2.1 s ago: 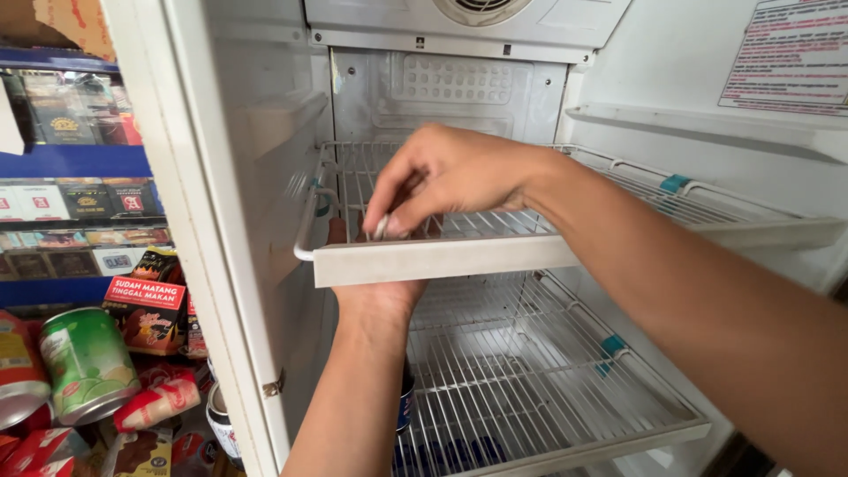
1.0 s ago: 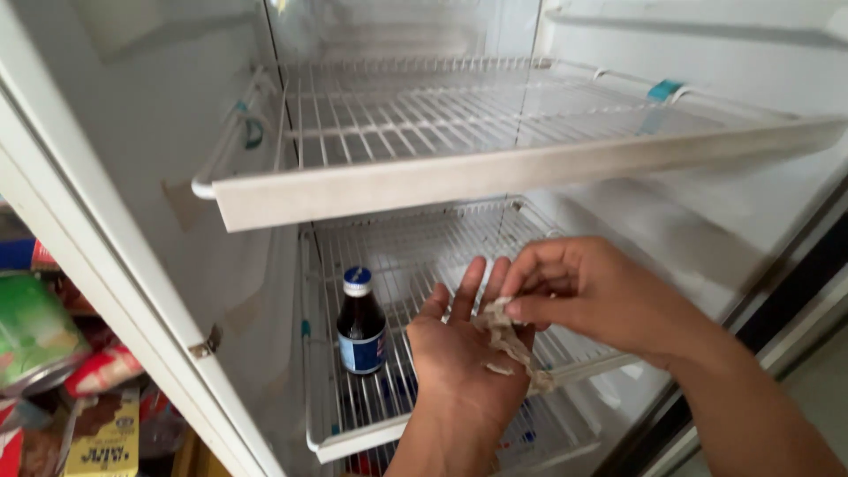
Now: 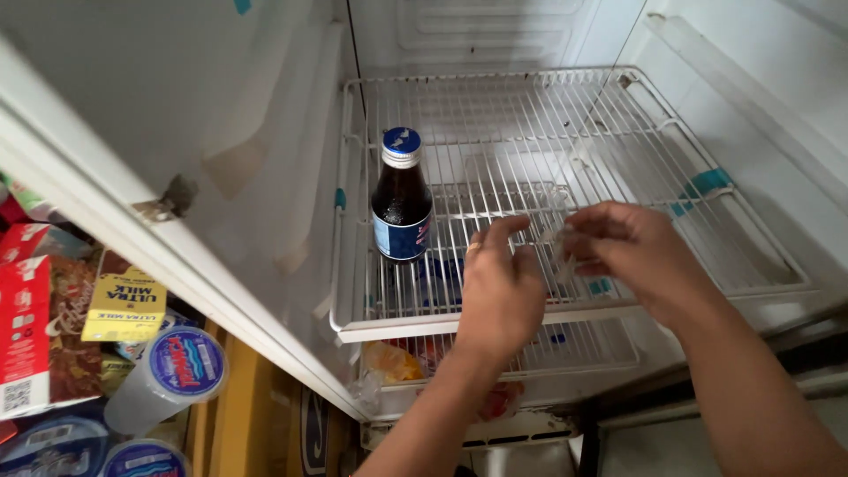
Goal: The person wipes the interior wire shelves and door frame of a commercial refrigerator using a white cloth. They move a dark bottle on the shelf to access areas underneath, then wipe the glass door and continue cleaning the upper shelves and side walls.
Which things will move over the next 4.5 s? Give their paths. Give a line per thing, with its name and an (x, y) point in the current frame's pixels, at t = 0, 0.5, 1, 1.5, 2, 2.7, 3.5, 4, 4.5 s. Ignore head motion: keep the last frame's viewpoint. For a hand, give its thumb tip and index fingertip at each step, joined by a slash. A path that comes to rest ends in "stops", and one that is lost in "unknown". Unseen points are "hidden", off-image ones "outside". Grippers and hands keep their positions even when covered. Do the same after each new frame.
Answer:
crumpled white cloth: (562, 248) (573, 166) (576, 133) (533, 130) (503, 132) (462, 135) (474, 130) (464, 126) (454, 122)
left hand: (527, 252)/(522, 223) (554, 215)/(525, 175) (555, 210)/(523, 172) (551, 210)/(519, 173) (548, 212)/(517, 171) (550, 208)/(519, 166) (552, 209)/(520, 167) (552, 223)/(518, 183) (552, 207)/(520, 165)
right hand: (572, 243)/(565, 227) (571, 169)/(568, 149) (569, 138)/(565, 133) (530, 143)/(520, 131) (448, 136)/(438, 138) (447, 119)/(443, 110) (465, 108)/(459, 103) (431, 140)/(419, 144) (443, 111)/(442, 101)

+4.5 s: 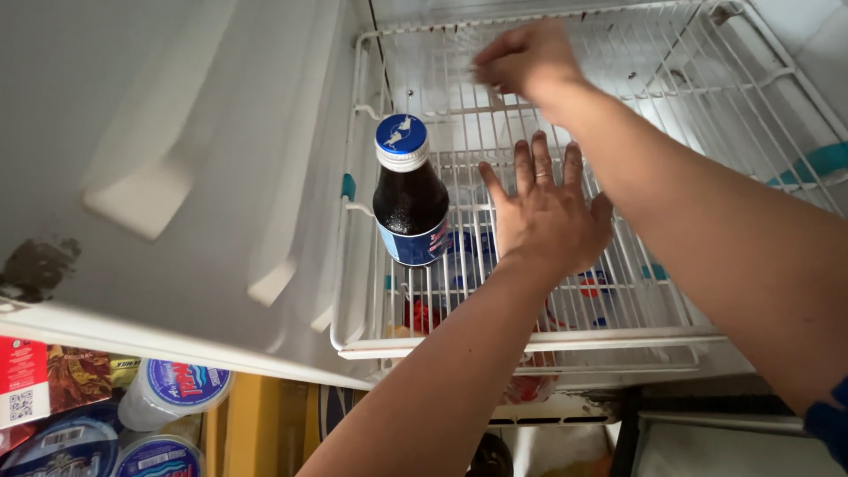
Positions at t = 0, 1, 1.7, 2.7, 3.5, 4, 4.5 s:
crumpled white cloth: (488, 85) (579, 83) (797, 134) hidden hidden hidden hidden
right hand: (475, 71)/(472, 59) (590, 82)/(579, 66) (807, 133)/(810, 120) (809, 119)/(810, 118) (773, 87)/(790, 86) (821, 127)/(825, 120) (787, 79)/(777, 76)

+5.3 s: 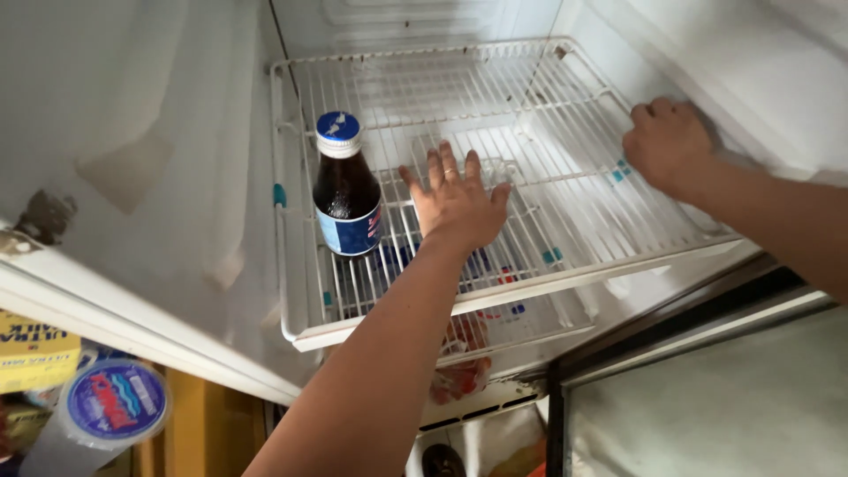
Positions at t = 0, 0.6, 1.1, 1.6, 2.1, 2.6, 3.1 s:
crumpled white cloth: hidden (615, 174) (605, 167) (576, 139) (592, 49) hidden hidden
left hand: (503, 186)/(469, 152) (495, 182)/(467, 148) (622, 179)/(624, 151) (587, 142)/(575, 132) (592, 46)/(583, 49) unknown
right hand: (642, 153)/(646, 149) (634, 168)/(613, 166) (631, 162)/(626, 167) (604, 163)/(606, 154) (596, 172)/(599, 165) (581, 172)/(588, 169) (576, 172)/(583, 171)

